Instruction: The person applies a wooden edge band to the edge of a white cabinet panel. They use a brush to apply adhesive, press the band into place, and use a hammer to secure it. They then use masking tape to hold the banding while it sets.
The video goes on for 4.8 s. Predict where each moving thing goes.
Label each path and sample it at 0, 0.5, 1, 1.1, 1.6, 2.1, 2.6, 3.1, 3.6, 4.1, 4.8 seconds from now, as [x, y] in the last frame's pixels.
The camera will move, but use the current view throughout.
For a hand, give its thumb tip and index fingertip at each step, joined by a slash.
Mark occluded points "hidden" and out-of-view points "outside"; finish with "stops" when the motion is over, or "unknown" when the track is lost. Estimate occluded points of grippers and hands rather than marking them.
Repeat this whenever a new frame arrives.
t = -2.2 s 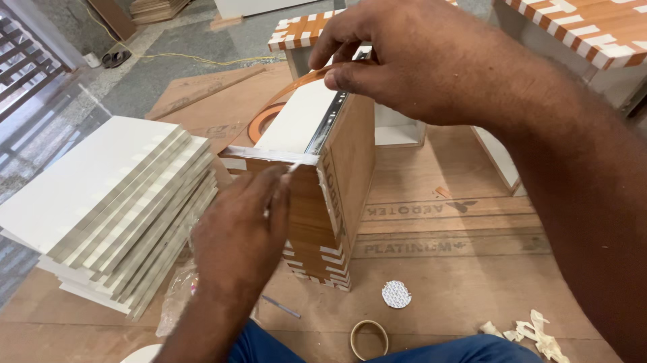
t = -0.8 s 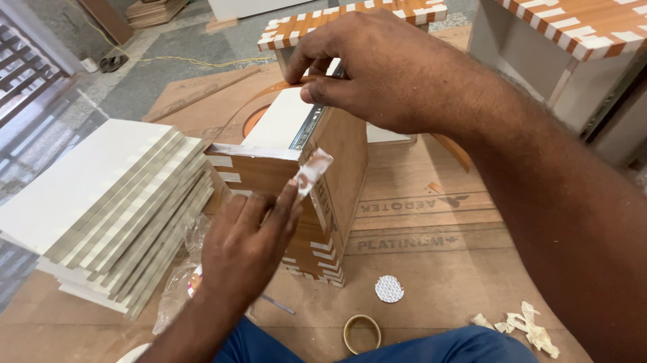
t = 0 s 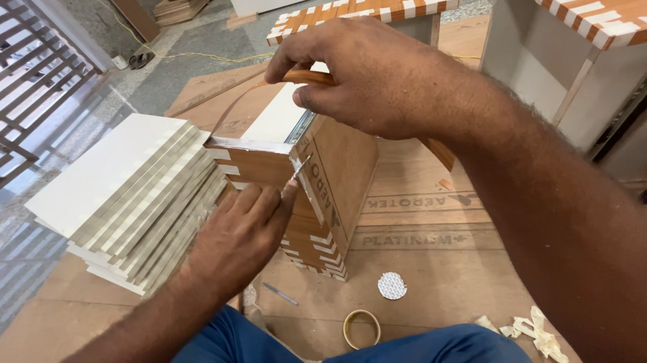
flat glue spreader strip: [299, 169] [294, 168] [292, 165] [291, 165] [299, 177] [290, 177] [300, 185] [314, 179] [303, 208] [318, 210] [300, 163]
orange wood-grain edge band strip: [307, 77] [320, 81] [327, 88] [326, 88] [328, 90] [331, 94] [336, 96] [341, 99] [336, 100] [339, 103] [345, 101]
left hand: [269, 219]/[287, 183] [274, 208]/[275, 178] [279, 205]/[272, 178] [278, 202]/[270, 178] [280, 214]/[285, 189] [275, 220]/[267, 199] [292, 223]/[285, 201] [301, 222]/[295, 196] [284, 245]/[292, 220] [306, 238]/[303, 220] [292, 197]/[286, 178]
right hand: [296, 98]/[281, 74] [307, 97]/[292, 71] [313, 102]/[300, 81] [320, 102]/[304, 83] [317, 105]/[307, 88] [320, 104]/[309, 90] [326, 110]/[319, 93] [329, 116]/[320, 94] [331, 112]/[319, 96] [331, 115]/[319, 99] [339, 111]/[327, 97]

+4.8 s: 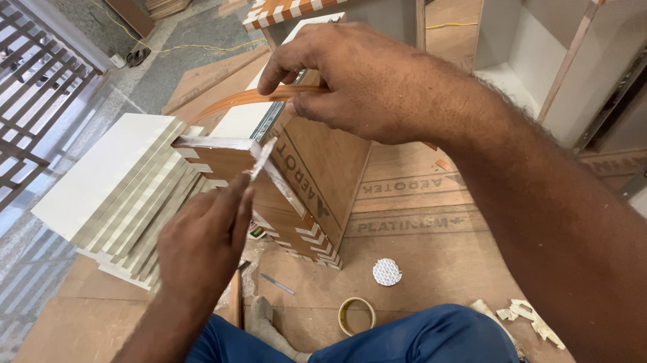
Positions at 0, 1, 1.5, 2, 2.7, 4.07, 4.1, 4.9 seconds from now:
flat glue spreader strip: [261, 160] [269, 223] [267, 190] [280, 222] [291, 206] [279, 191] [280, 195] [300, 210]
orange wood-grain edge band strip: [287, 93] [277, 99] [275, 101] [279, 107] [287, 109] [292, 115] [291, 114] [289, 125]
left hand: [254, 195]/[248, 176] [245, 260]/[244, 234] [249, 237]/[255, 208] [265, 270]/[267, 241] [278, 244]/[278, 217] [270, 234]/[270, 206] [271, 235]/[271, 209] [290, 247]/[292, 218]
right hand: [279, 104]/[270, 90] [273, 112]/[263, 92] [286, 116]/[274, 98] [283, 117]/[270, 101] [281, 125]/[273, 110] [305, 139]/[289, 115] [304, 140]/[288, 115] [303, 152]/[289, 128]

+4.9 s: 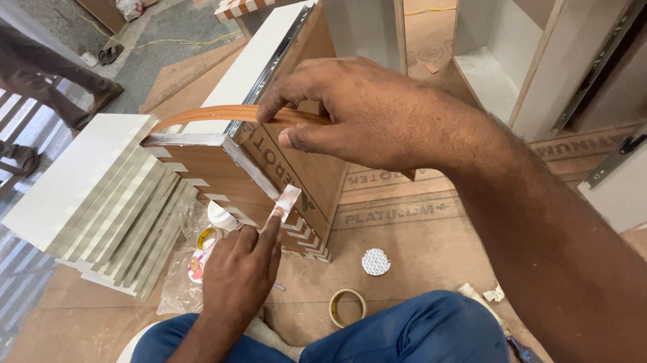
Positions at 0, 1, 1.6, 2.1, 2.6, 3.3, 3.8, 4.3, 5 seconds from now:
flat glue spreader strip: [285, 204] [285, 212] [282, 213] [283, 209] [288, 221] [291, 219] [288, 219] [280, 219] [281, 218]
orange wood-grain edge band strip: [268, 115] [265, 119] [265, 120] [262, 124] [262, 126] [266, 127] [268, 128] [272, 130] [274, 129]
left hand: [277, 242]/[277, 212] [281, 248]/[279, 221] [277, 252]/[274, 226] [280, 248]/[277, 220] [284, 260]/[282, 231] [285, 255]/[285, 225] [279, 259]/[284, 233] [269, 267]/[276, 236] [268, 264]/[278, 237]
right hand: [284, 143]/[269, 119] [288, 149]/[272, 124] [287, 148]/[274, 127] [287, 153]/[273, 128] [287, 156]/[273, 131] [288, 158]/[275, 132] [292, 160]/[278, 133] stops

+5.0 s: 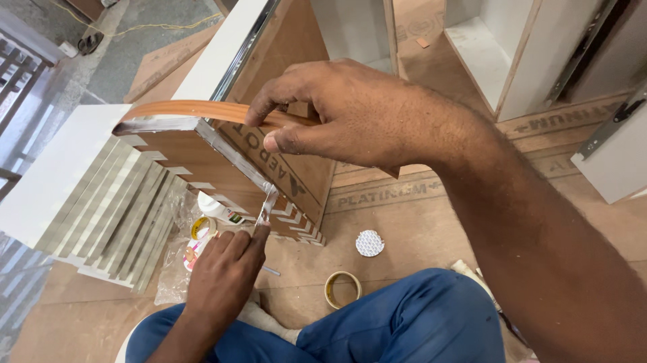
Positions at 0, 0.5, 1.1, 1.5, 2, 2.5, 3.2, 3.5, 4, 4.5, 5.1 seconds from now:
flat glue spreader strip: [267, 208] [221, 172] [190, 138] [197, 162] [183, 160] [201, 188] [220, 167] [230, 173] [198, 145] [272, 216] [164, 235]
left hand: [257, 254]/[264, 227] [214, 217]/[218, 193] [203, 185]/[201, 161] [198, 208]/[196, 189] [175, 215]/[175, 197] [185, 236]/[193, 209] [208, 208]/[214, 182] [222, 211]/[232, 186] [203, 184]/[202, 165] [266, 262]/[273, 237] [164, 254]/[151, 245]
right hand: [265, 149]/[253, 120] [263, 148]/[253, 120] [270, 146]/[261, 118] [271, 141]/[259, 114] [269, 141]/[260, 110] [263, 144]/[255, 112] [275, 145]/[269, 115] [273, 148]/[265, 119] [275, 145]/[267, 118] [290, 150]/[281, 123] [294, 167]/[285, 98]

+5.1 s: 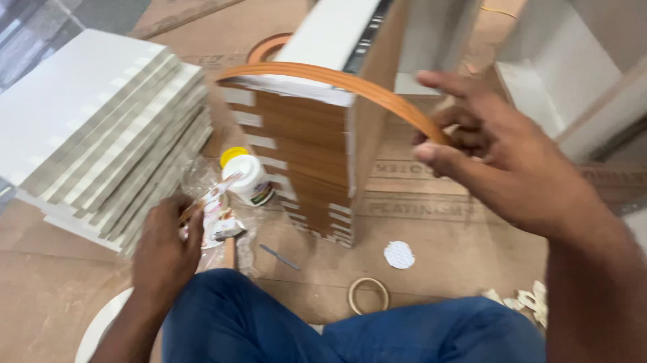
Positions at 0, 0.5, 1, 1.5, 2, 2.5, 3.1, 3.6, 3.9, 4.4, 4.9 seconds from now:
flat glue spreader strip: [214, 194] [242, 201] [229, 176] stops
orange wood-grain edge band strip: [372, 91] [395, 132] [410, 138] [411, 108] [383, 87] [383, 87] [383, 87] [383, 87] [337, 75] [331, 76] [326, 82]
white drawer with wood-grain front: [318, 121] [318, 121] [318, 121] [362, 133] [325, 115] stops
left hand: [200, 213]/[187, 201] [238, 216]/[230, 204] [292, 200]/[271, 169] [340, 194]/[314, 164] [364, 296]/[360, 252] [399, 321]/[407, 292] [416, 332]/[415, 294] [247, 128]/[253, 112] [267, 95]/[283, 89] [267, 93]/[276, 86] [271, 113]/[247, 83]
right hand: [424, 155]/[425, 78] [441, 183]/[447, 130] [406, 190]/[436, 105] [396, 144]/[433, 75] [390, 229]/[416, 187] [433, 238]/[423, 215] [453, 244]/[430, 230] [334, 126]/[345, 57] [317, 118]/[346, 84] [314, 119]/[329, 67] [359, 112]/[368, 28]

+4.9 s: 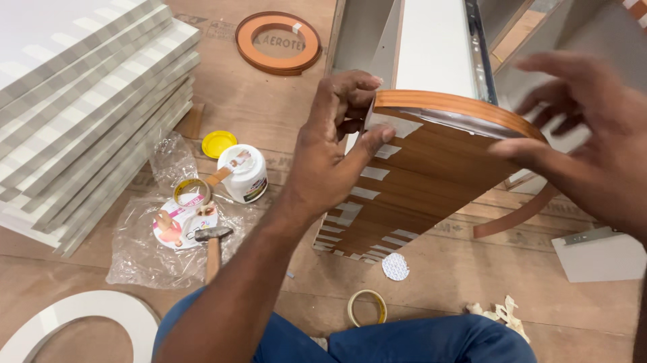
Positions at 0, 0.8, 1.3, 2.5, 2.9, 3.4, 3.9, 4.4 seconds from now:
orange wood-grain edge band strip: [516, 123] [553, 137] [548, 143] [515, 135] [534, 136] [498, 135] [553, 153] [557, 155]
hammer with wooden handle: [213, 251] [213, 251] [213, 251] [213, 251] [213, 251] [213, 253] [214, 255] [152, 224]
left hand: [389, 130]/[366, 84] [391, 129]/[372, 95] [393, 125]/[376, 84] [381, 97]/[407, 99] [390, 97]/[402, 110] [303, 111]/[308, 95] [228, 270]/[207, 244] [161, 240]/[152, 207]
right hand: [495, 154]/[531, 64] [575, 118]/[582, 160] [564, 130]/[572, 173] [522, 156]/[525, 139] [531, 159]/[545, 140] [475, 157]/[483, 107] [386, 140]/[380, 97] [389, 141]/[403, 108]

